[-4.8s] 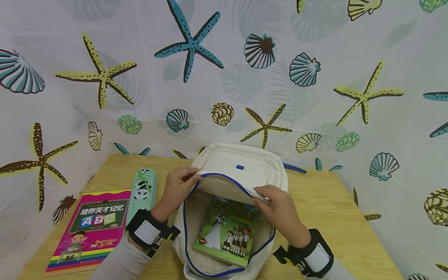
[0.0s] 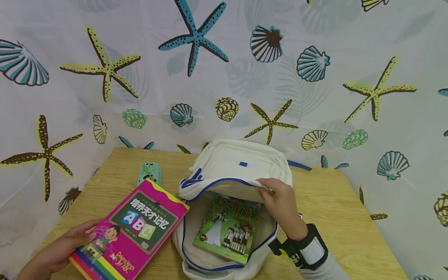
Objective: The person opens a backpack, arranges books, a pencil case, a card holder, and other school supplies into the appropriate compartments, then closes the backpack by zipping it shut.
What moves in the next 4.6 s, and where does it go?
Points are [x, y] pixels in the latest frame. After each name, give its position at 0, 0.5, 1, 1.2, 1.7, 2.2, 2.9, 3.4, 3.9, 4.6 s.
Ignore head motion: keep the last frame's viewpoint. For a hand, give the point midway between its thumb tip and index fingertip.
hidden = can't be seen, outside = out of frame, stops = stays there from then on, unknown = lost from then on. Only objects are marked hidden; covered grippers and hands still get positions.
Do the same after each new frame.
pink ABC book: [131, 233] [161, 252] [169, 254] [179, 250] [205, 233] [222, 226] [232, 218] [228, 217] [227, 233] [227, 233]
left hand: [108, 223] [140, 231] [151, 230] [162, 226] [184, 212] [200, 205] [212, 196] [212, 203] [210, 238] [181, 211]
right hand: [256, 182] [256, 181] [255, 180] [255, 180] [255, 181] [255, 181] [256, 182] [255, 184] [255, 192] [251, 227]

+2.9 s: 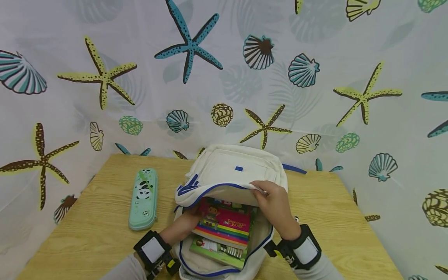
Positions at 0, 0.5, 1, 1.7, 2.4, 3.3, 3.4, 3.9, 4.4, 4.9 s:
pink ABC book: [225, 219] [221, 217] [217, 230] [217, 230] hidden hidden hidden hidden hidden hidden
left hand: [209, 200] [208, 207] [206, 242] [178, 215] [182, 207] [182, 205] [181, 205] [177, 214] [173, 224] [174, 235]
right hand: [250, 185] [250, 186] [249, 194] [246, 229] [245, 256] [248, 250] [253, 241] [241, 247] [240, 244] [240, 243]

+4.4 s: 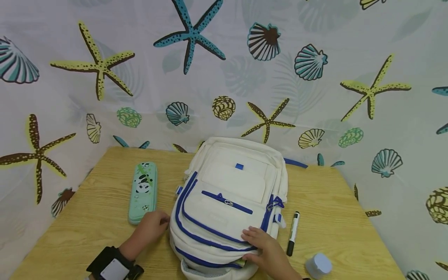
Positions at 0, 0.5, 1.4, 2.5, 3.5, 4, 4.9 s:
left hand: [174, 219] [175, 231] [178, 239] [183, 251] [197, 255] [214, 260] [231, 267]

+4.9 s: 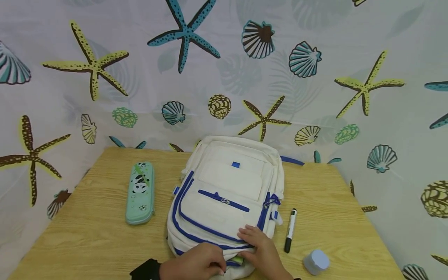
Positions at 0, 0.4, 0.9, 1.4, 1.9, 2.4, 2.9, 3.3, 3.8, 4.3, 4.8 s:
left hand: [227, 266] [222, 260] [223, 262] [222, 257] [208, 255] stops
right hand: [239, 239] [226, 259] [217, 261] [215, 258] [223, 260] [225, 259] [230, 258] [232, 258] [237, 259] [243, 258] [247, 259]

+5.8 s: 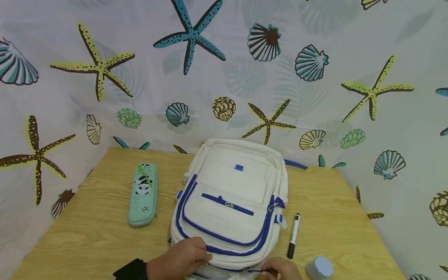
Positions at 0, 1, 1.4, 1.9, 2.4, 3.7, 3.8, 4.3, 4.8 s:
left hand: [212, 256] [212, 256] [212, 256] [213, 256] [212, 257] [208, 227] [209, 227] [208, 223] [209, 220]
right hand: [263, 264] [284, 244] [288, 234] [293, 224] [295, 215] [281, 205] [279, 205] [278, 210] [280, 213]

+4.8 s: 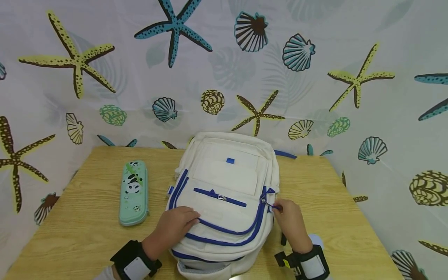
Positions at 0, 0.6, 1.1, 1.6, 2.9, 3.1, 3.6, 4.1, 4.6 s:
left hand: [202, 215] [202, 215] [202, 214] [202, 214] [202, 213] [203, 213] [202, 211] [186, 197] [179, 203]
right hand: [272, 204] [270, 210] [269, 215] [268, 220] [262, 238] [259, 239] [246, 241] [257, 221] [258, 215]

